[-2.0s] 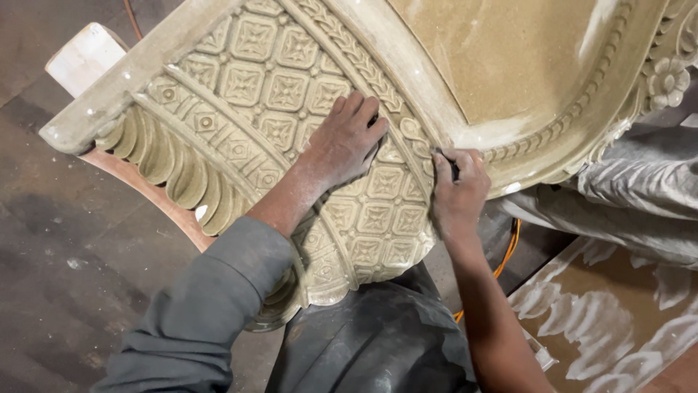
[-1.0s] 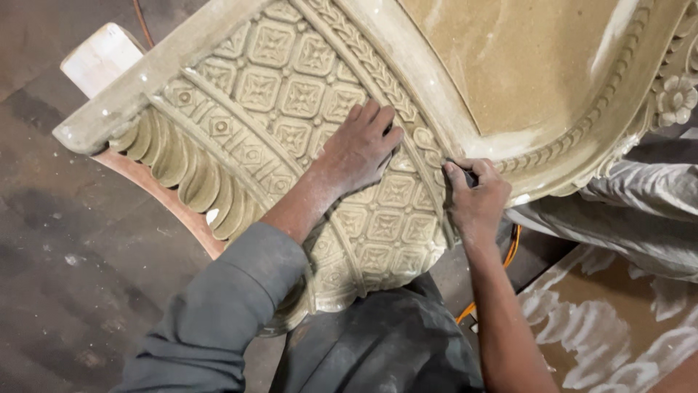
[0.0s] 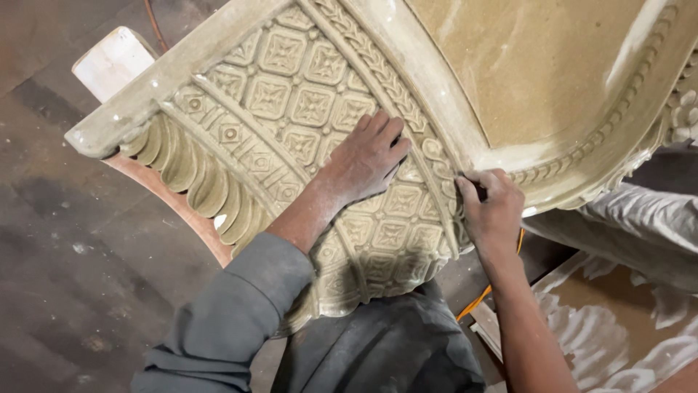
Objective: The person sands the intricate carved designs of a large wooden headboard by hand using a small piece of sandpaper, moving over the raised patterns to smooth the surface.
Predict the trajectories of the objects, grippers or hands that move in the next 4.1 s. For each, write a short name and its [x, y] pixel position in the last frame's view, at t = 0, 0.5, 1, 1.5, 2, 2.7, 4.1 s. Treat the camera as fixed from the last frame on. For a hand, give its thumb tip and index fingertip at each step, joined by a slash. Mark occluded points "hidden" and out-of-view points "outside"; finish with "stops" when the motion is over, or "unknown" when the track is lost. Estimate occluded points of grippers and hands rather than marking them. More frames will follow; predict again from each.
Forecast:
small folded dark gray sandpaper: [476, 187] [461, 158] [465, 159] [457, 138] [445, 126] [434, 137] [427, 141]
left hand: [394, 162]/[402, 146] [396, 163]/[404, 145] [392, 164]/[402, 143] [396, 163]/[403, 144] [395, 150]/[400, 132] [388, 149]/[389, 127] [391, 142]/[392, 127]
right hand: [462, 176]/[469, 174] [449, 147]/[453, 147] [447, 143]/[454, 145] [441, 133]/[447, 129] [431, 126]/[435, 123] [418, 134]/[427, 129] [422, 142]/[428, 141]

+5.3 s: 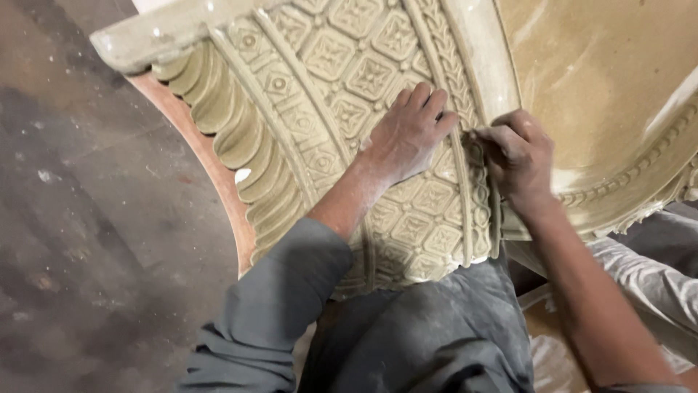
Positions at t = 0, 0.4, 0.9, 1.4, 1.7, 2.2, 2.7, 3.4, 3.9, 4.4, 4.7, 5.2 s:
small folded dark gray sandpaper: [480, 138] [501, 136] [490, 138] [488, 154] [504, 152] [499, 144] [471, 145] [454, 140] [462, 163] [461, 157] outside outside
left hand: [431, 130]/[444, 118] [430, 134]/[443, 119] [430, 133]/[445, 118] [429, 136]/[442, 123] [429, 136]/[444, 120] [432, 136]/[446, 118] [444, 143]/[454, 124] [424, 146]/[434, 125] [411, 121]/[417, 106] [381, 114]/[401, 94] [352, 72]/[354, 34] [350, 76]/[348, 39]
right hand: [470, 147]/[475, 136] [493, 122]/[498, 127] [486, 131]/[489, 134] [480, 137]/[486, 135] [484, 140]/[490, 135] [480, 135]/[489, 134] [466, 135]/[470, 131] [451, 135]/[457, 132] [453, 149]/[459, 148] [453, 146]/[458, 144] outside outside

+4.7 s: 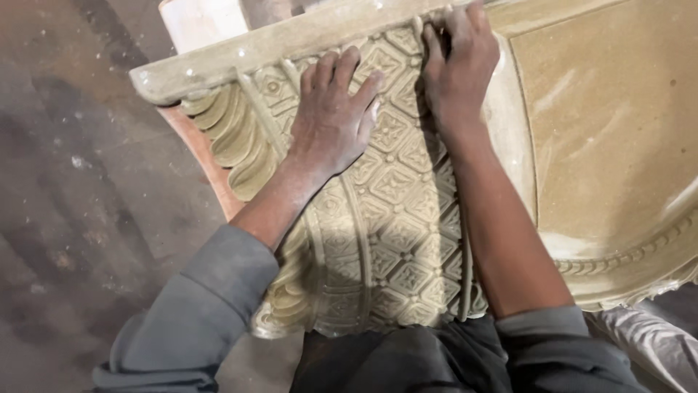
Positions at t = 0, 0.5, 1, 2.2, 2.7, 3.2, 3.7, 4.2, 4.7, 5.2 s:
small folded dark gray sandpaper: [441, 36] [428, 40] [495, 159] [475, 56] [469, 48] [485, 130] [491, 188] [531, 273] [561, 239] [560, 239]
left hand: [368, 110]/[375, 76] [366, 114]/[368, 79] [370, 107]/[374, 72] [377, 110]/[382, 78] [385, 101]/[389, 67] [382, 104]/[384, 74] [375, 111]/[374, 82] [444, 199]/[452, 144] [447, 302]/[478, 275] [454, 263]/[472, 218]
right hand: [428, 27]/[446, 16] [419, 36]/[431, 33] [489, 147]/[492, 145] [466, 55]/[469, 50] [462, 42]/[473, 36] [476, 120]/[484, 114] [483, 175]/[489, 173] [528, 264]/[533, 261] [565, 232]/[567, 231] [566, 232]/[572, 228]

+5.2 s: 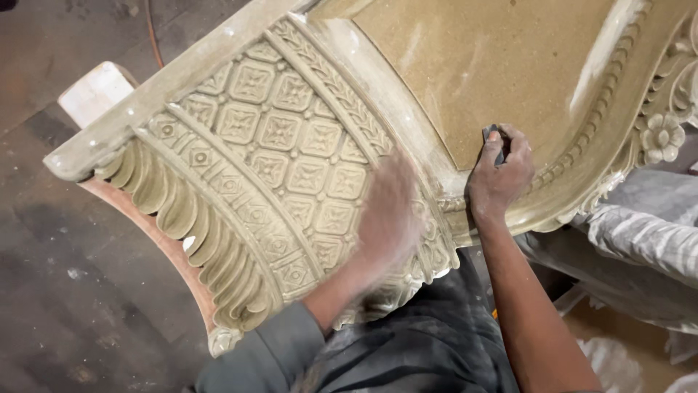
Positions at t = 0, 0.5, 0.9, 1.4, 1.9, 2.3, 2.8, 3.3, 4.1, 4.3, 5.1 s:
small folded dark gray sandpaper: [495, 143] [493, 150] [491, 136] [505, 120] [486, 255] [451, 254] [458, 264] [454, 265] [465, 257] hidden hidden
left hand: [410, 207]/[401, 156] [362, 128]/[369, 80] [385, 180]/[366, 131] [449, 353]/[458, 326] [494, 264]/[485, 241] [455, 259]/[450, 247] [458, 272]/[457, 263] [470, 285]/[476, 261] [469, 278]/[477, 259] [475, 272]/[481, 256] [460, 279]/[467, 263]
right hand: [496, 134]/[503, 129] [492, 140]/[496, 135] [482, 130]/[493, 124] [492, 125]/[494, 117] [492, 251]/[475, 254] [516, 184]/[504, 174] [483, 155]/[490, 140] [492, 156]/[497, 142] stops

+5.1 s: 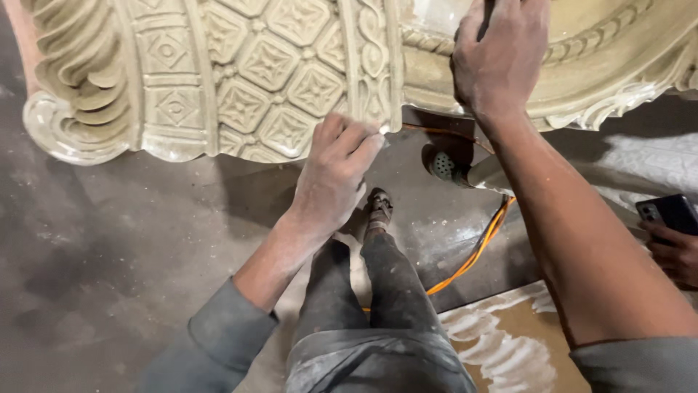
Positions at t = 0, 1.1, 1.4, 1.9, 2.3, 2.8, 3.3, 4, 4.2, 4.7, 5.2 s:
left hand: [361, 166]/[376, 142] [376, 172]/[383, 148] [382, 178]/[391, 154] [386, 173]/[390, 153] [376, 192]/[399, 159] [378, 206]/[396, 169] [388, 173]/[401, 157] [394, 173]/[397, 164] [407, 168]/[404, 164] [394, 159]/[396, 154] [394, 173]/[395, 164]
right hand: [479, 16]/outside [479, 22]/[495, 0] [475, 24]/outside [490, 26]/outside [494, 27]/outside [493, 37]/[507, 4] [508, 23]/outside [511, 19]/outside [514, 19]/outside [507, 14]/[518, 16] [513, 16]/[517, 15]

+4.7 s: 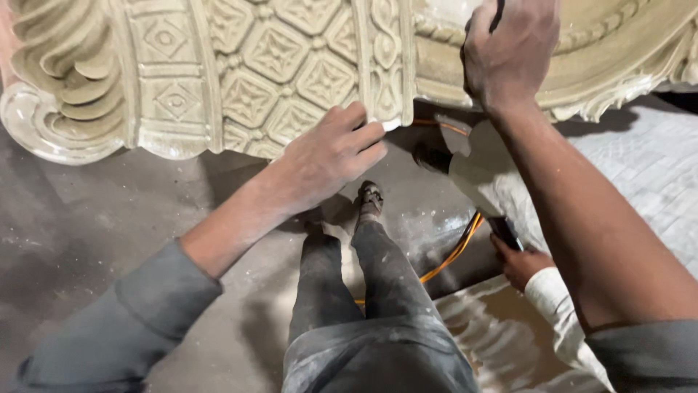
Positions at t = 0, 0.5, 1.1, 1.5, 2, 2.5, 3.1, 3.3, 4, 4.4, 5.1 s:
left hand: [372, 153]/[374, 148] [372, 168]/[373, 158] [402, 145]/[409, 130] [383, 137]/[384, 130] [362, 172]/[364, 162] [374, 144]/[372, 140] [374, 148]/[377, 136] [377, 143]/[376, 134] [391, 151]/[389, 143] [393, 150]/[396, 141] [392, 141]/[393, 129]
right hand: [492, 5]/[503, 8] [499, 7]/[502, 6] [495, 9]/outside [482, 18]/outside [482, 11]/outside [472, 13]/outside [480, 19]/outside [481, 24]/outside [486, 14]/outside [493, 14]/outside [488, 3]/outside

